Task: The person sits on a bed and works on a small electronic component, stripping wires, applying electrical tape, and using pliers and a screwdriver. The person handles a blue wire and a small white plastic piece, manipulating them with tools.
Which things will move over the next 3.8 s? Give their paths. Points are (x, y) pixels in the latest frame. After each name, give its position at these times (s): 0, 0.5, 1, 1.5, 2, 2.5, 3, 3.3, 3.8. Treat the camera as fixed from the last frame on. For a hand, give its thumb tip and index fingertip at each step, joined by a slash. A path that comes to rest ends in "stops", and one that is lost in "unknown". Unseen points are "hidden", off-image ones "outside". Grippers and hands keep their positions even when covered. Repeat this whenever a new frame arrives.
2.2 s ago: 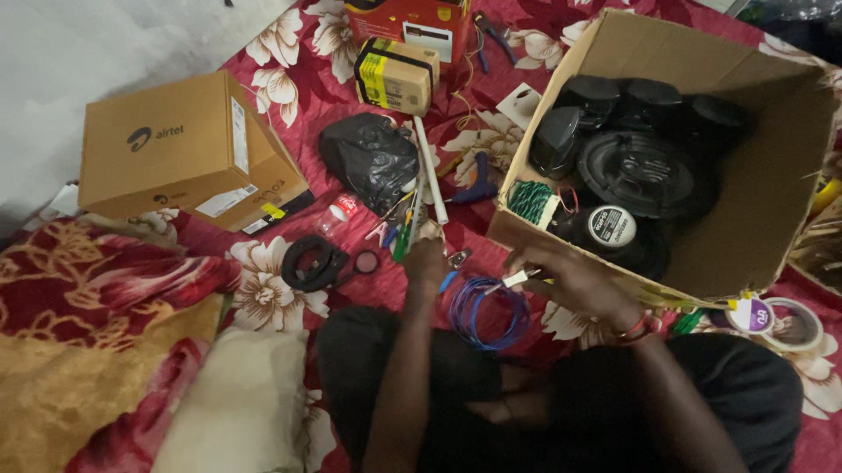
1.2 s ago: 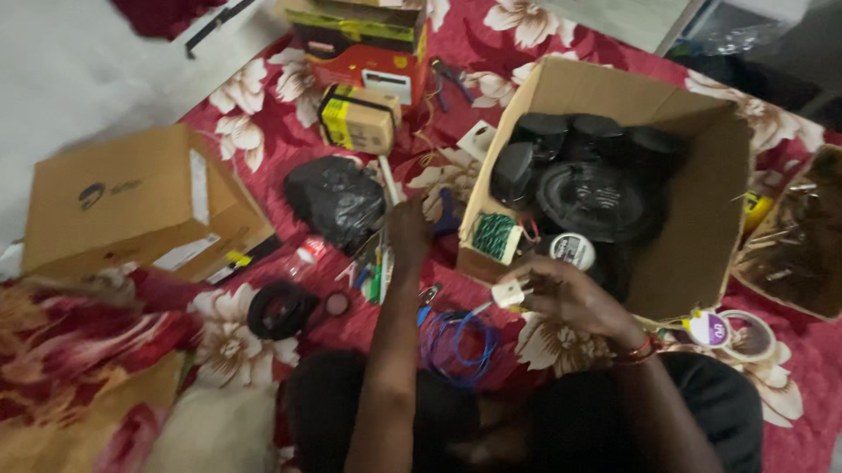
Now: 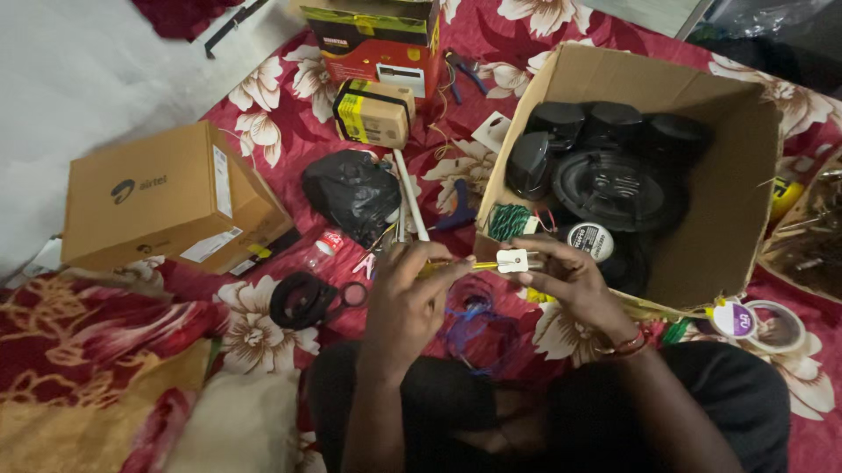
yellow screwdriver: (460, 265) (481, 255) (483, 256) (483, 273) (502, 275) (485, 262) (483, 269) stops
coiled blue wire: (476, 328) (486, 333) (487, 328) (493, 332) stops
left hand: (448, 277)/(469, 261) (490, 278)/(477, 251) (475, 269)/(472, 252) (485, 286)/(488, 268) (500, 298)/(497, 275) (474, 277)/(481, 252) (479, 277)/(470, 253) (476, 278)/(470, 256) (501, 290)/(467, 267)

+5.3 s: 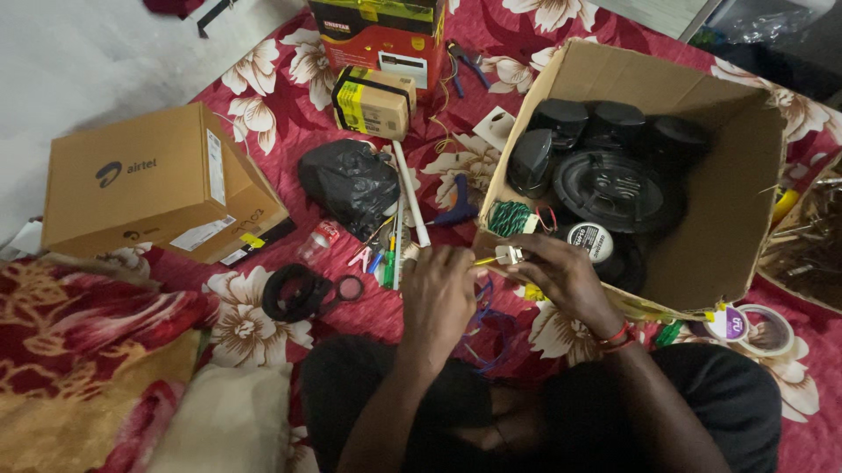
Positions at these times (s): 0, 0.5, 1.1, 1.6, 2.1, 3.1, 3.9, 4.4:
white electrical plug body: (508, 255) (507, 255) (508, 255) (512, 259) (512, 257) (473, 290) (479, 270) (477, 268)
yellow screwdriver: (480, 263) (481, 263) (476, 268) (482, 269) (464, 256) (431, 231) (465, 257) (465, 258)
coiled blue wire: (484, 335) (485, 336) (481, 335) (476, 335) (474, 320) (460, 321) (456, 301) (451, 302)
white plastic plug cover: hidden hidden hidden (504, 255) (492, 246) (443, 242) hidden hidden
left hand: (471, 268)/(466, 260) (472, 266)/(467, 259) (497, 295)/(470, 259) (500, 274)/(500, 246) (487, 264)/(486, 244) (439, 245)/(438, 244) (476, 270)/(473, 272) (480, 265)/(467, 263)
right hand: (514, 271)/(508, 241) (513, 271)/(506, 240) (515, 269)/(507, 240) (519, 270)/(516, 248) (520, 271)/(521, 245) (484, 299)/(479, 277) (496, 291)/(492, 263) (490, 286)/(487, 269)

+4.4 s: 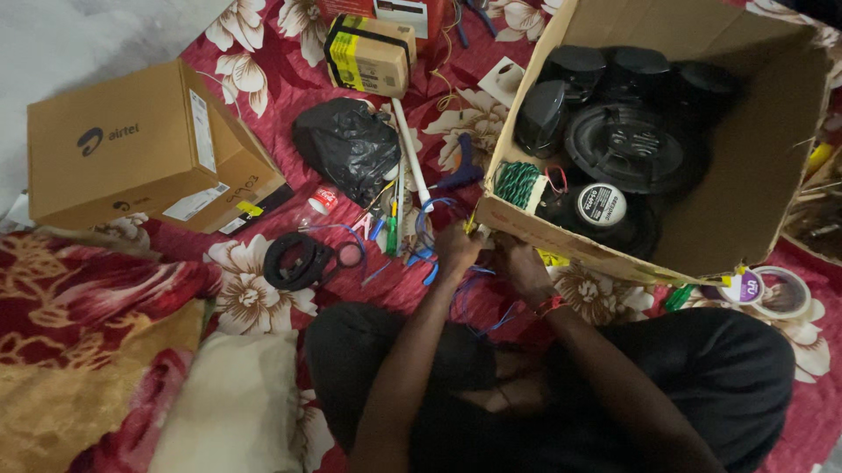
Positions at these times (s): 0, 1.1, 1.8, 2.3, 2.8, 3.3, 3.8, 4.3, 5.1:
yellow screwdriver: (470, 223) hidden hidden (491, 242) (508, 249) (501, 240) (486, 245) (487, 241) (486, 237)
coiled blue wire: (454, 269) (427, 241) (448, 208) stops
small metal plug pin: hidden hidden hidden (530, 220) (523, 219) (523, 222) (517, 223) stops
left hand: (485, 230)/(472, 228) (328, 218)/(307, 222) (450, 229)/(445, 232) (512, 244)/(500, 222) (503, 268)/(512, 237) (499, 257)/(499, 236) (491, 254)/(493, 232) (488, 254)/(478, 230) (488, 246)/(470, 220)
right hand: (495, 253)/(493, 235) (458, 267)/(455, 258) (513, 242)/(500, 224) (537, 228)/(542, 210) (537, 225)/(532, 208) (533, 223)/(525, 216) (531, 224)/(521, 220) (526, 224)/(516, 218) (524, 225)/(516, 218)

